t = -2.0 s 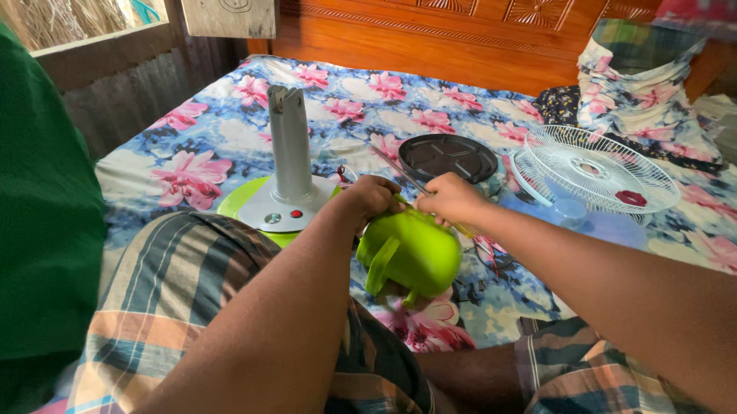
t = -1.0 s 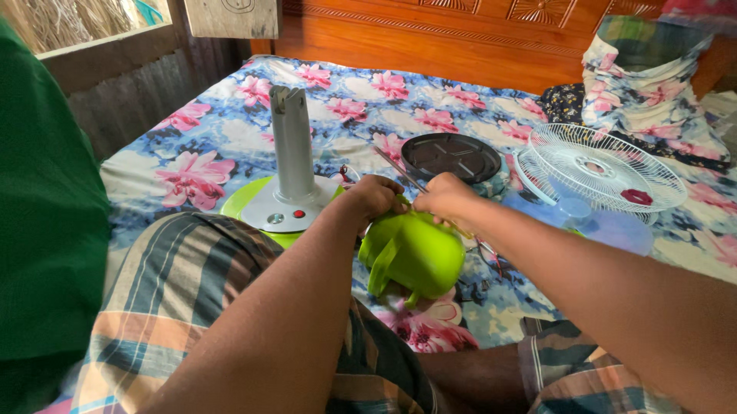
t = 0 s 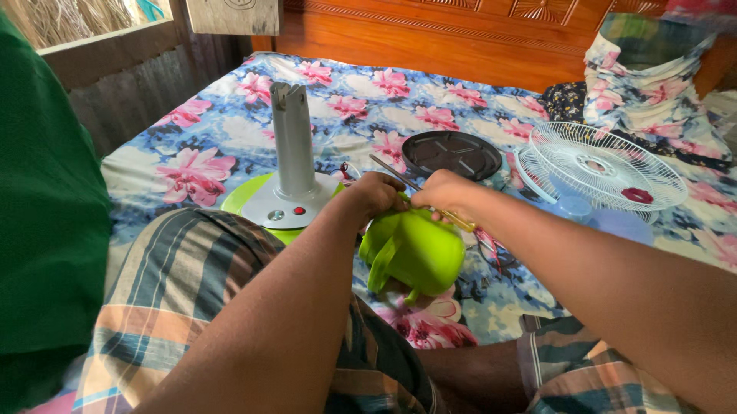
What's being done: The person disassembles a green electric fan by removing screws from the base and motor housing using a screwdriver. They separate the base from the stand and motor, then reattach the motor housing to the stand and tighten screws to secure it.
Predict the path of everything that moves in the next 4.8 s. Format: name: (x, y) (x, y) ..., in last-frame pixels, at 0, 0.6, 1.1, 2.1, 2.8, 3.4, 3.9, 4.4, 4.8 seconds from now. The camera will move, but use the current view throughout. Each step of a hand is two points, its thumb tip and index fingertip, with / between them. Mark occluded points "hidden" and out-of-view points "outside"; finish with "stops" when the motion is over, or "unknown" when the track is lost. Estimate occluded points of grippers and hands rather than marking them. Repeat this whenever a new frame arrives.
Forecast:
green fan motor housing: (415, 251) (414, 248) (413, 250) (415, 250) (422, 245) (435, 240) (423, 221) (400, 212) (399, 210)
yellow-handled screwdriver: (431, 198) (437, 193) (441, 189) (446, 193) (535, 251) (571, 230) (571, 202) (527, 212) (507, 236)
left hand: (406, 208)/(405, 191) (404, 206)/(403, 189) (410, 205)/(409, 189) (412, 205)/(413, 191) (418, 198)/(399, 189) (412, 248)/(416, 183) (416, 178)/(391, 171) (387, 166)/(361, 175) (383, 155)/(362, 155)
right hand: (411, 203)/(423, 209) (413, 201)/(423, 204) (419, 201)/(424, 206) (422, 205)/(430, 207) (487, 251)/(498, 259) (518, 237)/(514, 226) (560, 188)/(563, 189) (536, 212)/(524, 217) (558, 232)/(554, 231)

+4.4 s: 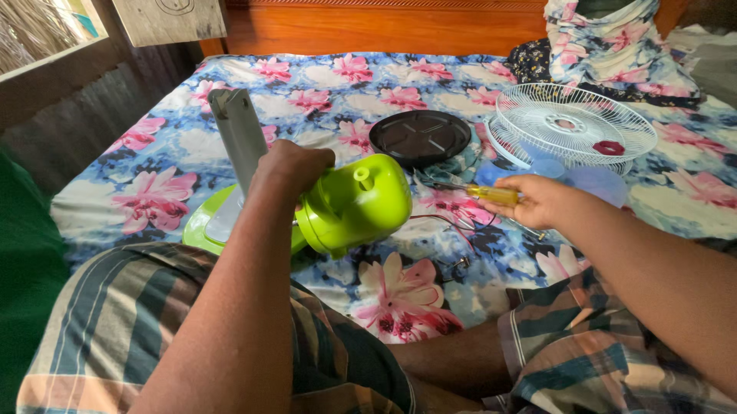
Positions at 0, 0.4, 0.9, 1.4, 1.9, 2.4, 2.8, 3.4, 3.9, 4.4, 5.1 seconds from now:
green fan motor housing: (352, 205) (353, 202) (359, 198) (386, 203) stops
yellow-handled screwdriver: (470, 190) (456, 216) stops
clear tester screwdriver: (518, 223) (518, 223) (513, 217) (503, 87) (442, 130) (430, 133) (433, 128) (429, 134) (433, 135) (446, 115) (444, 165)
left hand: (329, 160)/(307, 172) (323, 148)/(305, 150) (339, 131)/(316, 148) (383, 138)/(342, 144) (390, 141)/(349, 150) (393, 138)/(345, 150) (391, 138)/(343, 148) (389, 141)/(348, 148) (387, 142)/(345, 148) (383, 140)/(343, 147) (386, 135)/(340, 145)
right hand: (501, 180)/(492, 186) (527, 196)/(523, 195) (510, 203)/(517, 204) (520, 49)/(518, 44) (437, 118)/(447, 92) (435, 129)/(410, 90) (447, 120)/(432, 85) (449, 106)/(436, 94) (452, 108)/(444, 93) (472, 71)/(465, 57) (418, 180)/(422, 165)

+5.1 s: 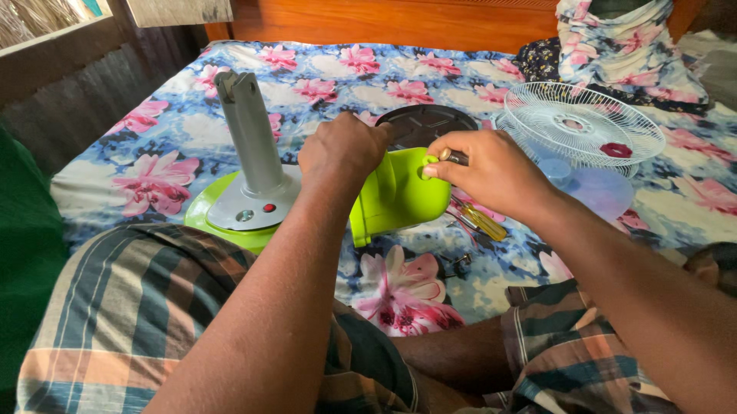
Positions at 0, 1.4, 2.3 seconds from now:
green fan motor housing: (397, 191) (409, 180) (411, 177)
clear tester screwdriver: (456, 158) (454, 131) (458, 135)
left hand: (397, 126)/(350, 135) (428, 130)/(386, 131) (433, 129)/(389, 127)
right hand: (428, 173)/(432, 158) (440, 150)/(463, 155) (448, 162)/(452, 151)

